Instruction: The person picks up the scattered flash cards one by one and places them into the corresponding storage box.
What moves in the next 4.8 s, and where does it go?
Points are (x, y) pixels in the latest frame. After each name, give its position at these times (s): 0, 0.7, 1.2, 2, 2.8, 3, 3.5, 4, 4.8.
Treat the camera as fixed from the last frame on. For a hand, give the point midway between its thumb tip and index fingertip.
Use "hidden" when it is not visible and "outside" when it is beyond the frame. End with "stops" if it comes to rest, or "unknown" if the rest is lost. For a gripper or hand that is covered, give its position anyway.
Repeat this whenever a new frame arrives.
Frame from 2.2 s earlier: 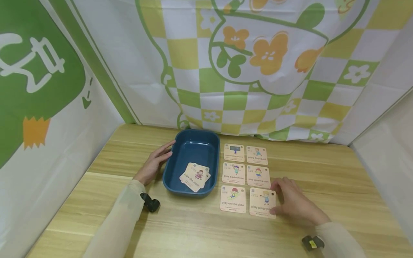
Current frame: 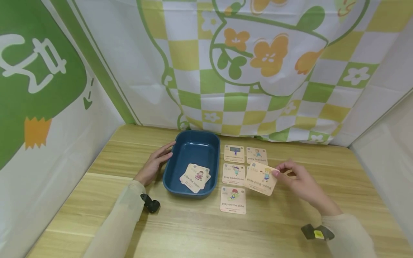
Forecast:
beige 'play ping-pong' flash card: (261, 178) (255, 164) (239, 161) (210, 158) (202, 170) (201, 172) (194, 179) stops
right hand: (265, 172) (261, 159) (246, 156) (218, 153) (207, 165) (206, 167) (207, 171) (209, 170) (226, 169)

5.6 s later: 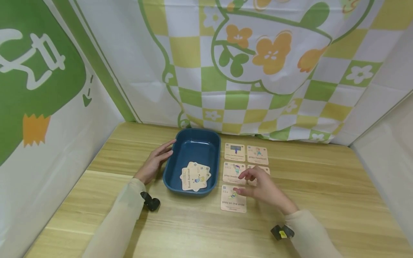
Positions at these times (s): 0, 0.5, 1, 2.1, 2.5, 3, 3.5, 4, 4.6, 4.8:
beige 'play on the slide' flash card: (234, 199) (234, 199) (234, 198) (237, 192) (239, 191) (239, 183) (239, 169) (236, 162) (224, 162) (218, 162)
right hand: (232, 185) (233, 196) (234, 197) (239, 188) (239, 185) (242, 176) (244, 164) (242, 156) (228, 156) (222, 156)

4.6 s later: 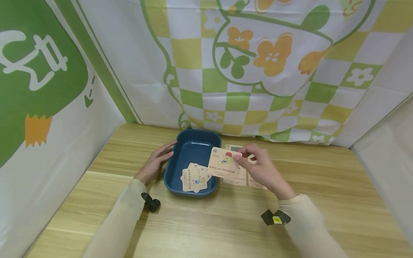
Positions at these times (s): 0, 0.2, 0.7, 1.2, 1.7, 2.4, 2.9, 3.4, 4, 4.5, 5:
beige 'play on the slide' flash card: (225, 163) (219, 163) (209, 160) (204, 168) (203, 174) (203, 177) (195, 179) stops
right hand: (229, 157) (223, 157) (212, 155) (206, 162) (204, 168) (205, 172) (208, 172) (218, 169) (234, 168) (244, 171) (250, 173)

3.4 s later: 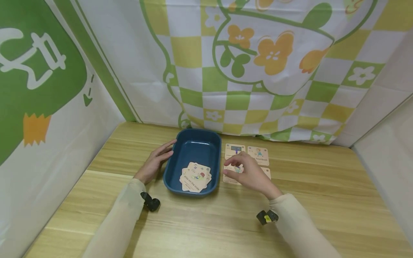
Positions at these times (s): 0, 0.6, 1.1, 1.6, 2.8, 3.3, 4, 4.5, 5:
right hand: (218, 168) (234, 168) (244, 170) (250, 173) (257, 177) (257, 177) (262, 171) (263, 167) (262, 165)

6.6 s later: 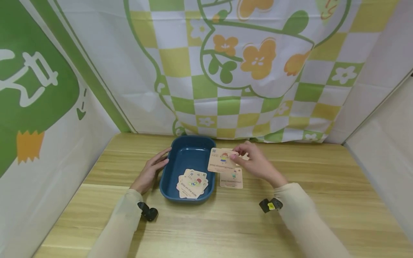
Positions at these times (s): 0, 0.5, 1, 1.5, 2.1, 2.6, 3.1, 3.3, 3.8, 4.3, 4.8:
beige 'play basketball' flash card: (222, 161) (208, 166) (201, 169) (200, 174) (192, 182) stops
right hand: (225, 156) (210, 161) (202, 164) (201, 169) (202, 170) (215, 166) (224, 168) (225, 169) (229, 174) (230, 176) (231, 177)

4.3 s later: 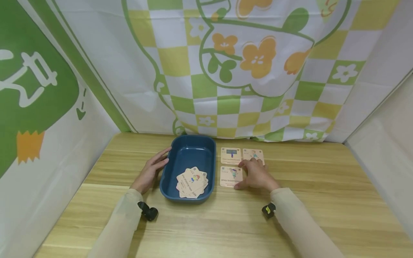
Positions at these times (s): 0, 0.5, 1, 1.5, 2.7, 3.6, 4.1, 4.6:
beige 'play badminton' flash card: (231, 177) (233, 177) (231, 177) (231, 175) (231, 177) (229, 169) (223, 161) (210, 159)
right hand: (230, 176) (231, 176) (232, 174) (234, 171) (233, 171) (232, 164) (227, 156) (212, 155)

